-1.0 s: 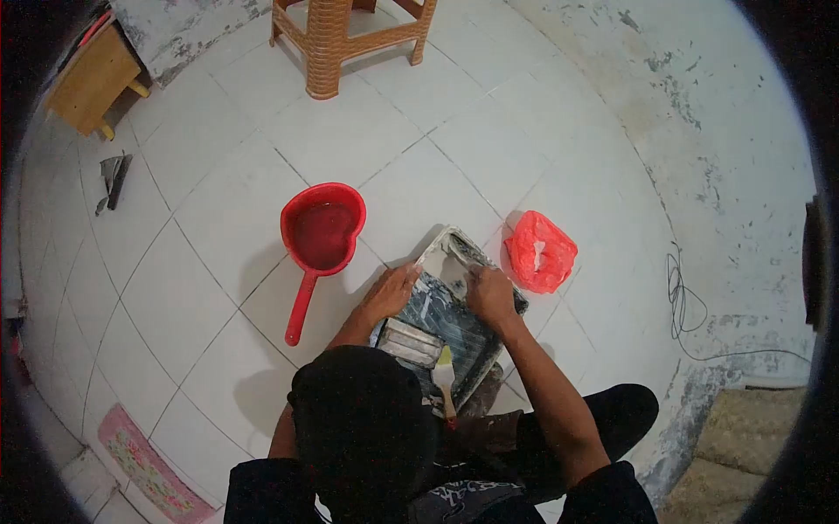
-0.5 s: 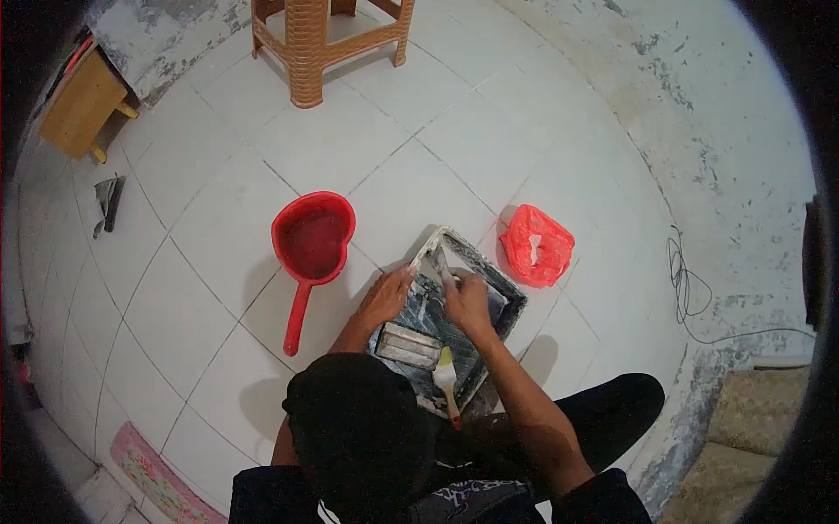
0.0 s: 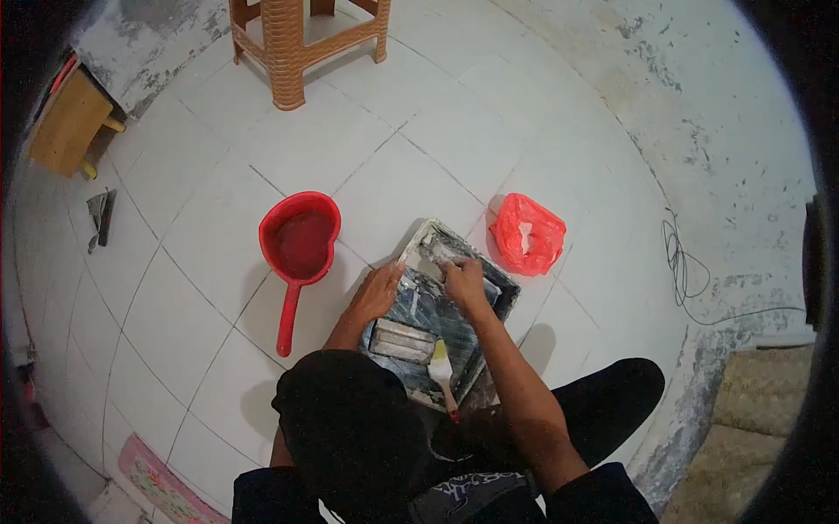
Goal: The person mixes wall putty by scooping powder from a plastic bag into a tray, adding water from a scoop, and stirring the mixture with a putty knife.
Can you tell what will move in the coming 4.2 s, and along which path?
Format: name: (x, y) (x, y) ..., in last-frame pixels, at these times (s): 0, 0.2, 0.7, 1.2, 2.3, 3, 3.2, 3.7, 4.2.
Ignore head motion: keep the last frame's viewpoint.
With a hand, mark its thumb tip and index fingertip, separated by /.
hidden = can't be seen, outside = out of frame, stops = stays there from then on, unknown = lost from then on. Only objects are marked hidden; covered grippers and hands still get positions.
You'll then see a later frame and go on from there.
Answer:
metal putty knife: (438, 263) (454, 264) (440, 276) (440, 240) (447, 277) (455, 273) (463, 280) (454, 280) (451, 274)
right hand: (445, 265)/(445, 274) (456, 281)/(459, 277) (442, 301)/(440, 273) (447, 257)/(445, 250) (452, 291)/(445, 273) (465, 292)/(459, 275) (469, 296)/(462, 282) (456, 293)/(449, 279) (457, 290)/(448, 275)

